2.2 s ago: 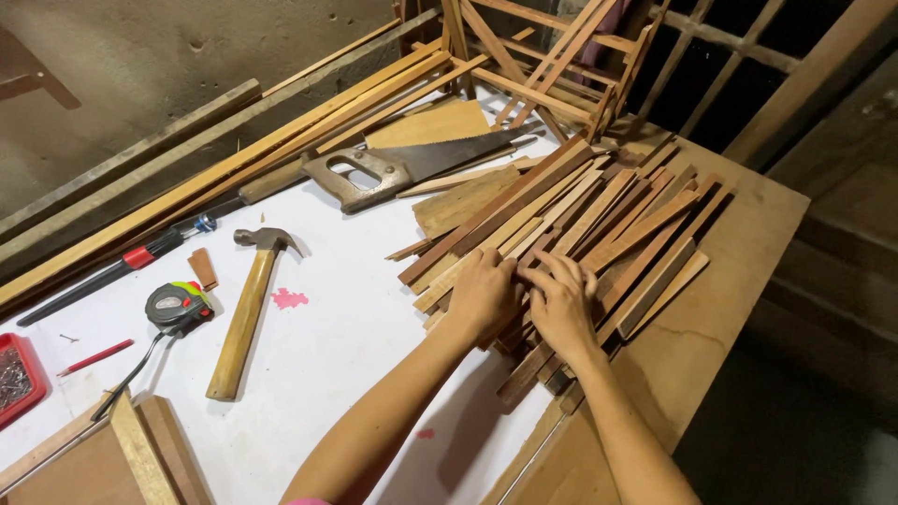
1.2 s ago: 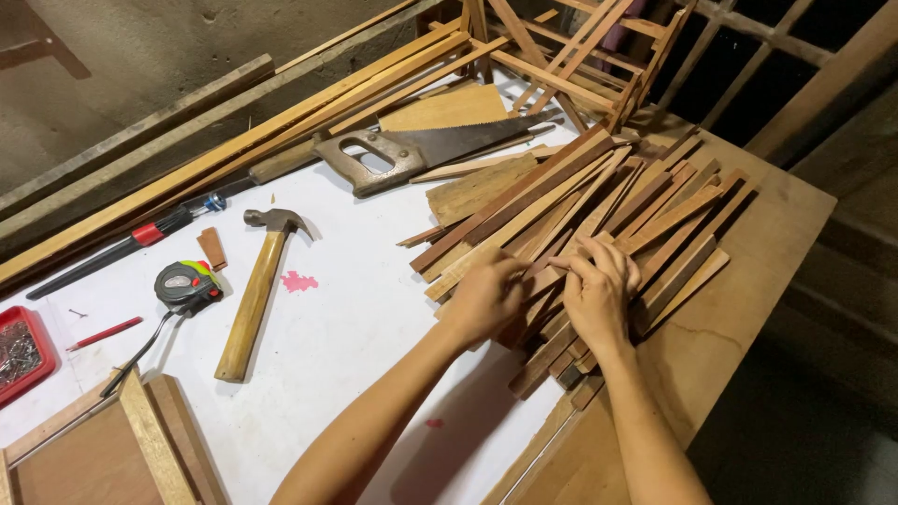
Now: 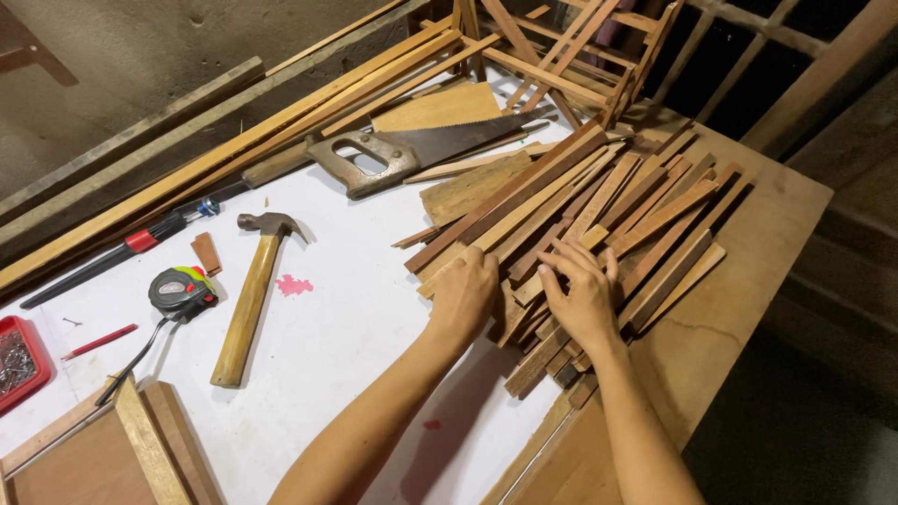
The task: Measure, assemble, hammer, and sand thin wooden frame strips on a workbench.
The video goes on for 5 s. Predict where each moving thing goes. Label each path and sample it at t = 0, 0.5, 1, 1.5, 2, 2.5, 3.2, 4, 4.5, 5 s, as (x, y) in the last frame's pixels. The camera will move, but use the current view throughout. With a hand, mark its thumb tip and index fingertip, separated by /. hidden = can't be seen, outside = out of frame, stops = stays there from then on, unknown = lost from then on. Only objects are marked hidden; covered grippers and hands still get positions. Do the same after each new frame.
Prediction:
thin light wooden strip: hidden hidden hidden (534, 220) (536, 225) (527, 232) (448, 309) (294, 479) outside outside
left hand: (479, 281)/(479, 265) (489, 266)/(495, 254) (486, 274)/(494, 253) (496, 281)/(494, 267) (485, 287)/(492, 275) (484, 286)/(491, 265) (404, 357)/(408, 341) outside outside outside
right hand: (541, 271)/(539, 258) (531, 277)/(531, 260) (533, 274)/(532, 257) (524, 277)/(519, 255) (527, 278)/(521, 257) (542, 280)/(535, 258) (456, 313)/(448, 310) (317, 481)/(285, 482) outside outside

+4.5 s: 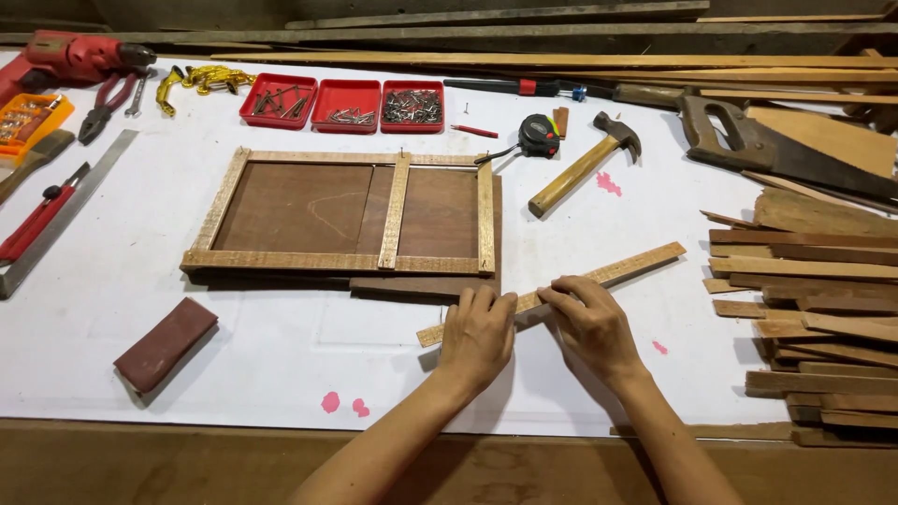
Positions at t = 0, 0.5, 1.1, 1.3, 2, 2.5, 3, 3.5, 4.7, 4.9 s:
thin light wooden strip: (551, 295) (514, 310) (470, 325) (447, 320) (343, 308) (240, 301) (219, 301) (204, 301) (200, 291) (203, 292)
folded maroon sandpaper: (166, 345) (166, 345) (166, 345) (166, 345) (166, 345) (166, 345) (152, 347) (132, 321) (111, 306) (137, 303)
left hand: (508, 318)/(511, 302) (470, 331)/(470, 317) (415, 340)/(419, 324) (386, 333)/(392, 319) (270, 315)/(279, 298) (158, 313)/(169, 292) (120, 309)/(117, 293) (134, 327)/(103, 301) (72, 293)/(66, 278) (139, 303)/(90, 276)
right hand: (547, 312)/(542, 292) (508, 329)/(504, 309) (460, 340)/(454, 323) (438, 336)/(425, 317) (335, 325)/(316, 301) (241, 314)/(207, 296) (207, 314)/(173, 296) (202, 319)/(161, 303) (195, 314)/(158, 295) (200, 312)/(160, 295)

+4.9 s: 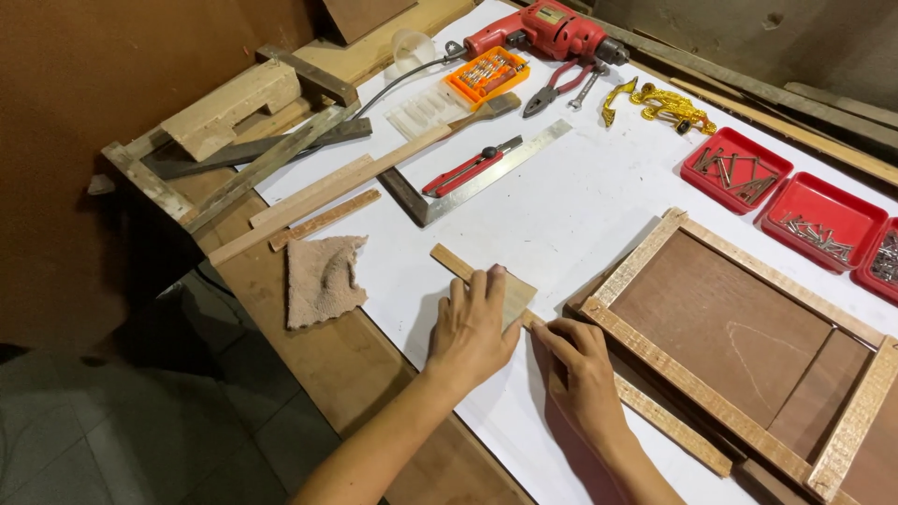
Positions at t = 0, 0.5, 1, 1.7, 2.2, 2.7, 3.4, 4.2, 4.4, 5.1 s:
folded maroon sandpaper: (497, 302) (466, 280) (492, 301) (458, 277) (485, 295) (506, 312) (480, 294) (493, 298) (442, 269) (432, 260)
left hand: (516, 321)/(496, 271) (480, 297)/(480, 272) (503, 322)/(504, 291) (464, 295)/(469, 265) (483, 316)/(492, 285) (508, 335)/(513, 301) (487, 314)/(493, 282) (502, 331)/(507, 294) (452, 295)/(453, 261) (445, 286)/(445, 257)

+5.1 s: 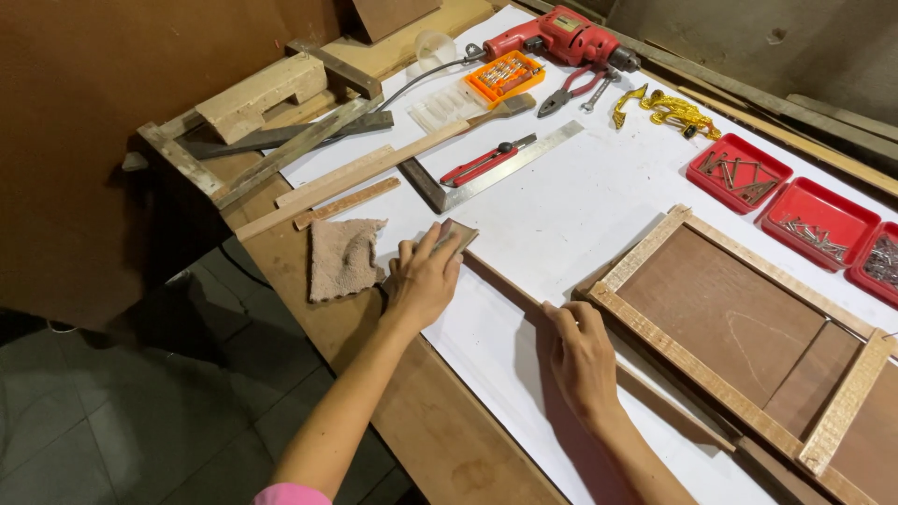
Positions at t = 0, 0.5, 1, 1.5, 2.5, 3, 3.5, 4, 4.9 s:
folded maroon sandpaper: (445, 245) (522, 302) (507, 288) (450, 255) (505, 291) (465, 253) (480, 265) (501, 281) (468, 253)
left hand: (459, 266)/(461, 239) (528, 323)/(530, 295) (513, 308)/(517, 280) (459, 271)/(461, 245) (513, 311)/(521, 283) (475, 268)/(477, 243) (493, 284)/(496, 259) (511, 304)/(518, 275) (479, 269)/(479, 245)
right hand: (553, 327)/(548, 307) (558, 348)/(546, 324) (548, 340)/(545, 328) (548, 344)/(545, 328) (561, 348)/(543, 323) (563, 350)/(545, 321) (563, 355)/(544, 325) (563, 354)/(544, 328) (562, 348)/(552, 312)

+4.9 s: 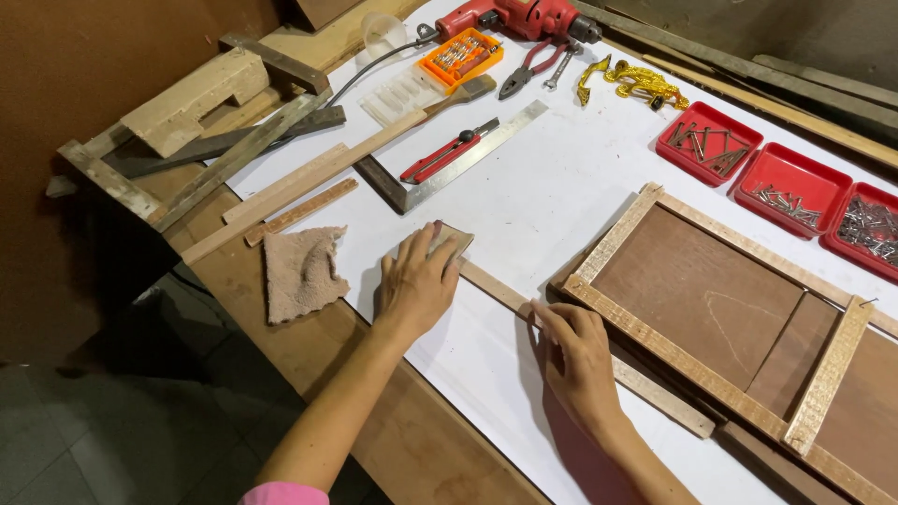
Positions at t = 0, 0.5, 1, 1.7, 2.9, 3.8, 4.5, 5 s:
folded maroon sandpaper: (441, 248) (489, 283) (502, 289) (490, 278) (504, 289) (492, 290) (468, 276) (493, 290)
left hand: (453, 264)/(452, 239) (496, 311)/(503, 277) (512, 318)/(516, 283) (501, 308)/(507, 272) (509, 317)/(513, 279) (502, 315)/(501, 283) (480, 296)/(478, 268) (501, 317)/(503, 285)

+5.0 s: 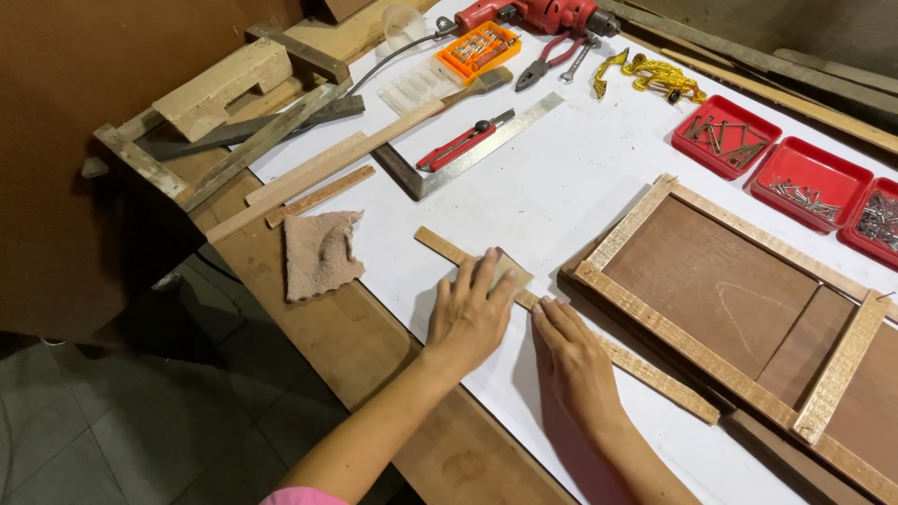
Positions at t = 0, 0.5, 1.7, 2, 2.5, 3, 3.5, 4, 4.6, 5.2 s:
thin light wooden strip: (557, 318) (545, 319) (473, 259) (457, 270) (453, 274) (440, 267) stops
folded maroon sandpaper: (500, 278) (490, 270) (440, 226) (460, 226) (485, 243) (478, 229) (496, 219) (486, 227) (542, 196) (549, 192)
left hand: (507, 304)/(509, 273) (504, 291)/(491, 252) (459, 240)/(441, 213) (478, 240)/(461, 217) (487, 294)/(468, 231) (438, 274)/(438, 240) (432, 278)/(444, 248) (442, 280)/(454, 255) (449, 274)/(452, 265) (457, 268)/(455, 264)
right hand: (544, 332)/(536, 310) (530, 333)/(526, 310) (487, 270)/(462, 256) (496, 267)/(475, 246) (503, 291)/(484, 246) (470, 275)/(451, 235) (480, 274)/(481, 230) (485, 276)/(467, 238) (543, 233)/(523, 200) (537, 225)/(530, 207)

